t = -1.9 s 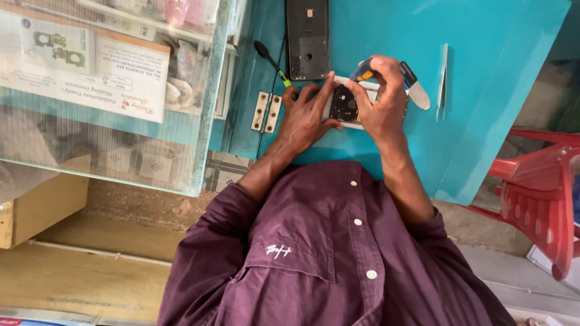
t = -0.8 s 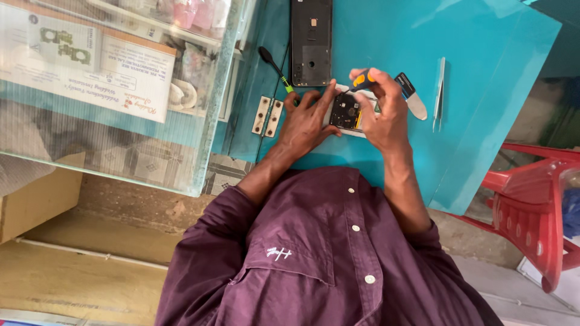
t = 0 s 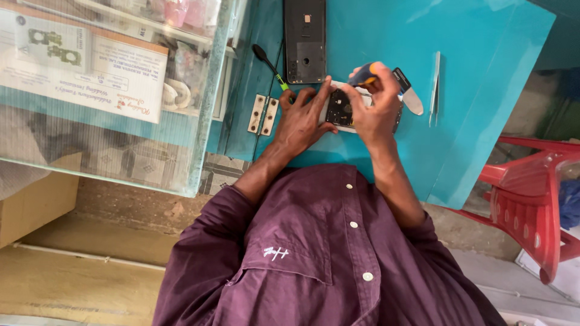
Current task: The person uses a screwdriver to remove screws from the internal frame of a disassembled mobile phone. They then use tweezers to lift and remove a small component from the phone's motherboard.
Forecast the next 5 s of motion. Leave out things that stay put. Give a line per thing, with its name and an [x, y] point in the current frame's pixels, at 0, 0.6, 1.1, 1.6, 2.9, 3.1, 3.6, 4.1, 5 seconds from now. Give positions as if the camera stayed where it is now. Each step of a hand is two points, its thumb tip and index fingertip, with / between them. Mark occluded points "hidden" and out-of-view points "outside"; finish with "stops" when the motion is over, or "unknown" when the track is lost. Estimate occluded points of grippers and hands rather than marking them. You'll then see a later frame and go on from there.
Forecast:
blue and yellow screwdriver: [362, 75] [360, 90] [355, 91] [344, 88] [352, 86] [351, 85] [352, 87] [353, 85] [356, 89]
right hand: [343, 89]/[375, 64] [342, 98]/[378, 83] [338, 98]/[362, 84] [339, 94]/[355, 80] [338, 103]/[362, 80] [344, 96]/[365, 72] [338, 101]/[365, 80] [344, 97]/[367, 74] [338, 98]/[371, 79]

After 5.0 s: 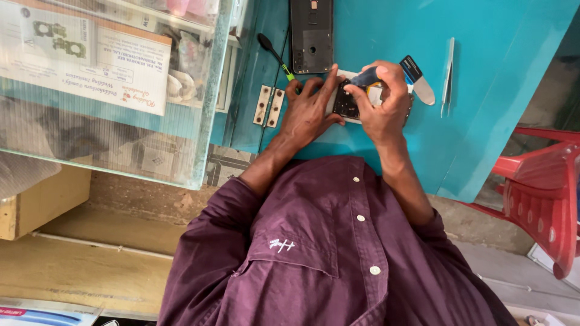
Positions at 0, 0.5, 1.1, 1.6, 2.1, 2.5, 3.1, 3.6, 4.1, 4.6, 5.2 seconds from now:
blue and yellow screwdriver: [365, 78] [364, 73] [365, 77] [365, 74] [378, 86] [375, 89] [375, 97] [369, 101] [362, 102] [358, 102] [356, 96]
right hand: [346, 88]/[380, 67] [348, 93]/[379, 67] [351, 88]/[378, 63] [348, 85]/[380, 60] [360, 97]/[396, 77] [357, 95]/[392, 79] [355, 105]/[392, 89] [352, 106]/[385, 92] [345, 106]/[375, 96] [348, 107]/[368, 96] [349, 105]/[365, 91]

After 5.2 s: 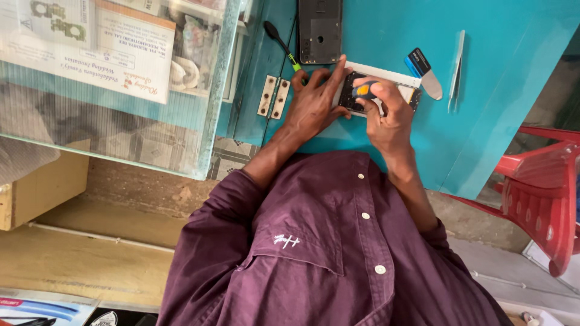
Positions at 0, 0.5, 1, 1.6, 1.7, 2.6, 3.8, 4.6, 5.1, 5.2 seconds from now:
blue and yellow screwdriver: [364, 91] [365, 89] [375, 82] [370, 81] [372, 83] [376, 84] [340, 86] [345, 85] [359, 78] [354, 79]
left hand: [350, 119]/[343, 59] [350, 119]/[343, 59] [353, 116]/[340, 58] [355, 110]/[342, 57] [354, 110]/[341, 56] [356, 111]/[344, 57] [339, 108]/[329, 60] [340, 108]/[330, 57] [342, 105]/[331, 53] [342, 103]/[332, 54]
right hand: [356, 99]/[374, 85] [352, 100]/[377, 80] [357, 91]/[387, 70] [354, 94]/[385, 74] [356, 92]/[385, 72] [359, 92]/[390, 72] [334, 97]/[347, 81] [334, 95]/[359, 75] [348, 87]/[368, 65] [345, 95]/[368, 72]

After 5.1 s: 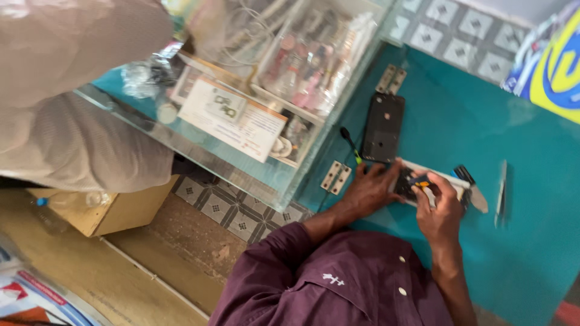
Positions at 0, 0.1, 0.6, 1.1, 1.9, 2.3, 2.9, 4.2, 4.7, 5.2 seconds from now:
blue and yellow screwdriver: [420, 181] [416, 181] [423, 184] [417, 180] [420, 193] [419, 195] [419, 195] [413, 190] stops
right hand: [410, 186]/[429, 173] [406, 192]/[427, 178] [410, 189]/[433, 177] [402, 189]/[430, 173] [404, 197]/[435, 188] [404, 197]/[430, 189] [404, 197]/[431, 189] [399, 193]/[421, 183] [406, 196]/[423, 185] [397, 193]/[420, 183]

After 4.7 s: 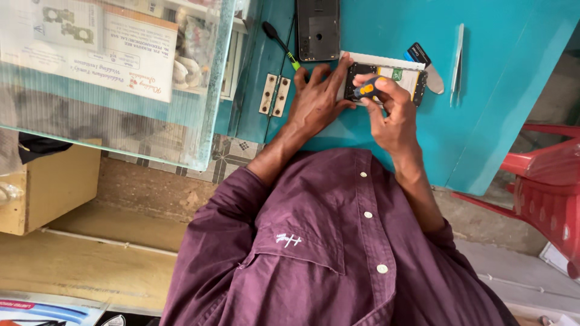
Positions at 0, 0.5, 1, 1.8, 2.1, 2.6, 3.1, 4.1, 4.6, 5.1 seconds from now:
blue and yellow screwdriver: [367, 89] [367, 89] [369, 91] [369, 84] [368, 88] [374, 87] [373, 85] [368, 89] [369, 92] [400, 103]
right hand: [362, 100]/[379, 82] [351, 98]/[375, 80] [358, 105]/[378, 85] [352, 96]/[383, 75] [349, 101]/[381, 80] [359, 102]/[386, 78] [352, 96]/[385, 72] [351, 96]/[377, 77] [349, 107]/[380, 88] [377, 111]/[423, 96]

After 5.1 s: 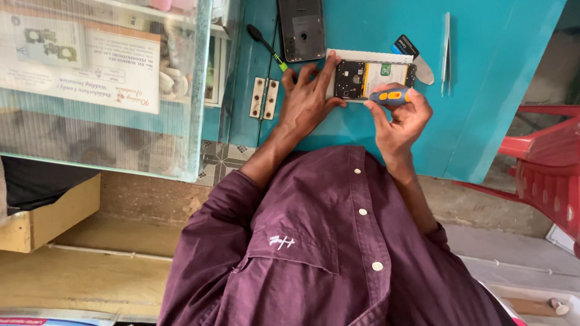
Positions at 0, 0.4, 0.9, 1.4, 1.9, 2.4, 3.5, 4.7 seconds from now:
blue and yellow screwdriver: [390, 96] [383, 96] [378, 94] [372, 96] [368, 96] [372, 91] [374, 88] [376, 92]
right hand: [367, 105]/[411, 87] [362, 104]/[402, 87] [357, 100]/[396, 88] [367, 97]/[381, 88] [360, 105]/[381, 94] [355, 96]/[385, 80] [361, 98]/[389, 80] [356, 98]/[392, 82]

